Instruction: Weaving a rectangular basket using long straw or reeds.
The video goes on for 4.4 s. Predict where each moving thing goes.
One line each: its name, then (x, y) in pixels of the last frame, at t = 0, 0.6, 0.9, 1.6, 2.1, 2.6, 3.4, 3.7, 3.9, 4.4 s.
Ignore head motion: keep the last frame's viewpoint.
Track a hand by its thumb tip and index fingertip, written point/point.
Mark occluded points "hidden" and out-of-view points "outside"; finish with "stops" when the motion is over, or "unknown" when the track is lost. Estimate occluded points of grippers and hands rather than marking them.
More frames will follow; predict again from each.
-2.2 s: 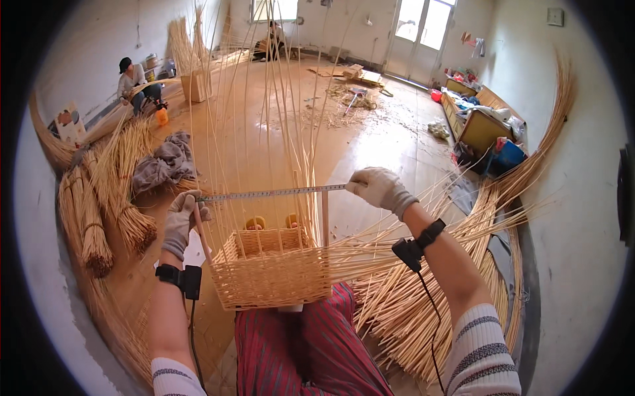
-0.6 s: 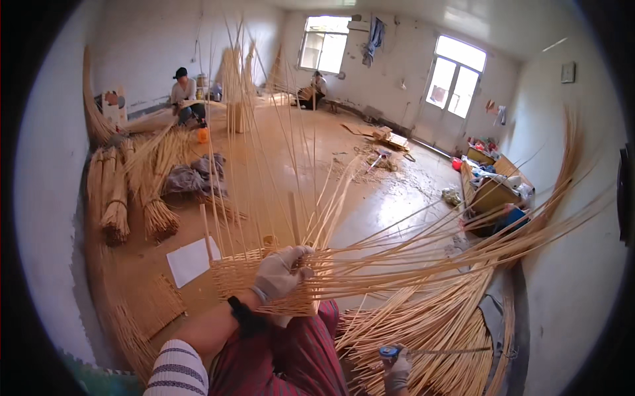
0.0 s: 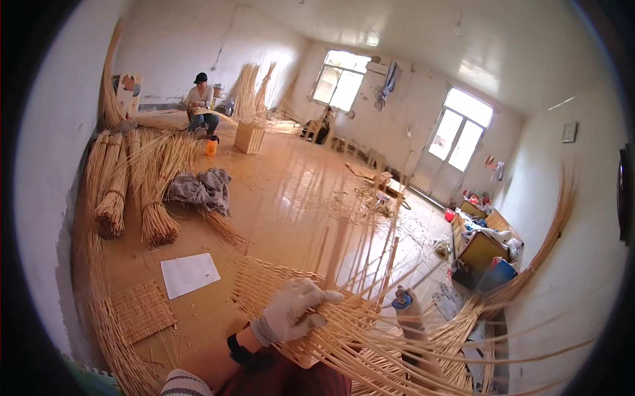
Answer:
rectangular woven reed basket: (303, 309) (322, 312) (307, 309) (298, 322) (299, 319) (296, 317) (294, 317) (283, 317) (284, 314) (300, 314)
blue and white tape measure: (402, 301) (381, 325) (369, 324) (360, 331) (361, 336) (351, 330) (340, 323) (330, 322) (328, 322) (356, 303)
left hand: (329, 323)/(337, 293) (275, 253)/(289, 252) (253, 254)/(267, 256) (247, 269)/(260, 266) (247, 265)/(256, 266) (248, 258)/(261, 260) (237, 258)/(253, 261) (222, 264)/(236, 270) (237, 278)/(235, 270) (240, 289)/(246, 281)
right hand: (408, 290)/(397, 288) (390, 312)/(380, 314) (382, 309)/(372, 311) (369, 318)/(360, 321) (371, 324)/(363, 324) (362, 320)/(352, 320) (349, 312)/(341, 314) (339, 311)/(330, 313) (338, 312)/(332, 314) (368, 289)/(360, 295)

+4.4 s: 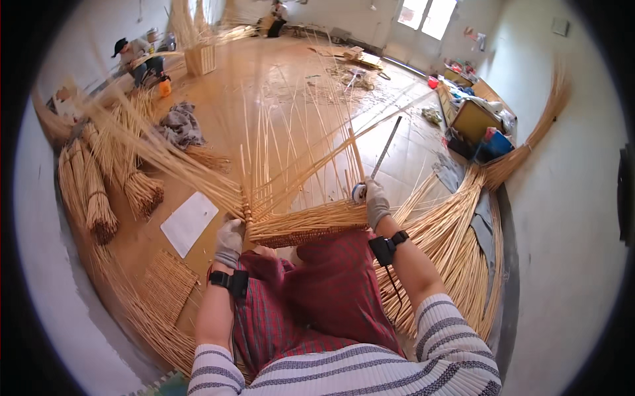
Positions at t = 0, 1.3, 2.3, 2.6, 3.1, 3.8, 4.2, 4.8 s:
rectangular woven reed basket: (306, 222) (296, 252) (308, 254) (309, 254) (307, 253) (312, 257) (299, 257) (295, 254)
blue and white tape measure: (359, 193) (370, 258) (329, 186) (338, 178) (386, 178) (399, 180) (399, 326) (399, 326)
left hand: (237, 220)/(239, 210) (240, 310)/(241, 301) (207, 194)/(206, 177) (202, 192)/(205, 183) (203, 191)/(205, 184) (177, 210)/(173, 188) (253, 309)/(238, 293) (243, 304)/(231, 285)
right hand: (368, 175)/(360, 183) (369, 242)/(356, 249) (305, 183)/(307, 183) (315, 173)/(316, 172) (368, 172)/(361, 168) (376, 191)/(370, 176) (331, 308)/(319, 293) (370, 233)/(380, 215)

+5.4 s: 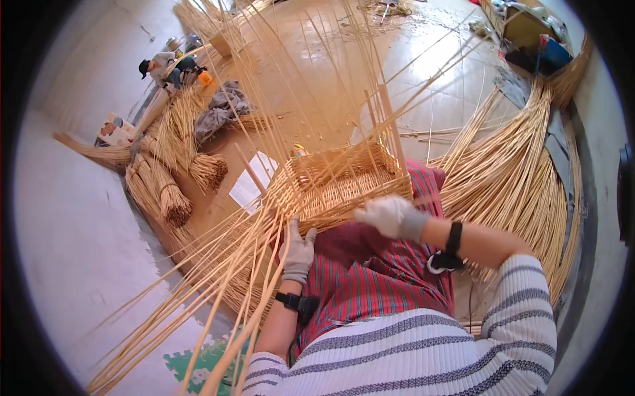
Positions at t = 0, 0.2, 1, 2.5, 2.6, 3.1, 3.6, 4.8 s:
left hand: (312, 231)/(297, 221) (317, 223)/(302, 217) (324, 215)/(315, 215) (317, 212)/(314, 210) (311, 210)/(301, 205) (349, 193)/(352, 199) (337, 176)/(328, 178) (370, 208)/(353, 175)
right hand: (368, 216)/(359, 213) (374, 210)/(364, 207) (280, 149)/(288, 137) (378, 188)/(372, 182) (391, 191)/(387, 190) (354, 141)/(350, 114) (421, 157)/(423, 152) (373, 207)/(365, 167)

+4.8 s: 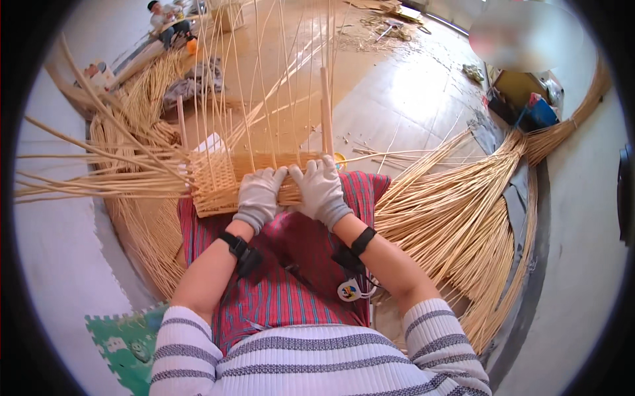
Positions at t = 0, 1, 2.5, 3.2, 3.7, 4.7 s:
left hand: (290, 209)/(281, 170) (326, 207)/(320, 177) (276, 158)/(282, 168) (315, 175)/(319, 159) (218, 218)/(216, 215) (215, 240)/(206, 229)
right hand: (292, 207)/(293, 163) (368, 148)/(349, 156) (307, 188)/(324, 176) (324, 171)/(327, 164) (332, 171)/(339, 159) (302, 203)/(307, 184)

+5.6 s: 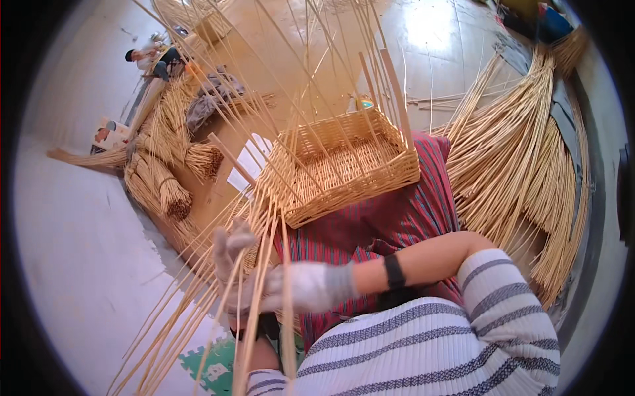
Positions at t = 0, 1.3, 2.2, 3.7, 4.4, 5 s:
rectangular woven reed basket: (342, 166) (342, 166) (325, 170) (319, 171) (334, 168) (336, 165)
left hand: (269, 261)/(235, 224) (296, 261)/(271, 235) (267, 239)/(255, 224) (295, 206)/(286, 204) (331, 183)/(336, 193) (320, 163)/(304, 164)
right hand: (291, 303)/(271, 298) (291, 328)/(265, 312) (356, 167)/(352, 170) (354, 162)/(354, 145) (308, 133)/(288, 93) (410, 152)/(411, 150)

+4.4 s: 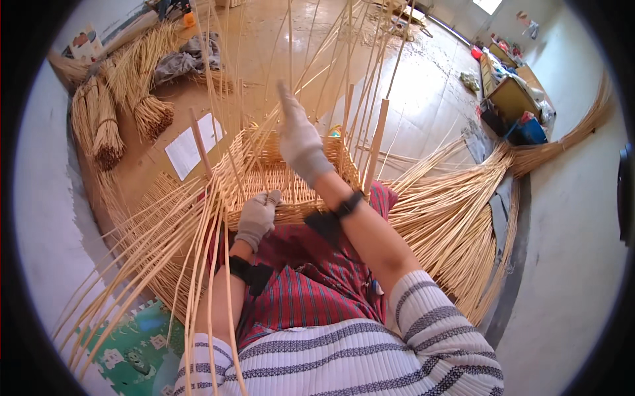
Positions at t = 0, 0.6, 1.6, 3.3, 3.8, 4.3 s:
rectangular woven reed basket: (290, 180) (304, 180) (301, 186) (297, 183) stops
left hand: (277, 193)/(277, 204) (283, 171)/(265, 165) (320, 182)/(302, 163) (223, 227)/(215, 205) (236, 229)/(227, 216) (254, 196)/(248, 196)
right hand: (284, 138)/(289, 92) (366, 193)/(368, 191) (380, 228)/(388, 209) (212, 122)/(223, 112) (329, 185)/(327, 183) (265, 147)/(263, 133)

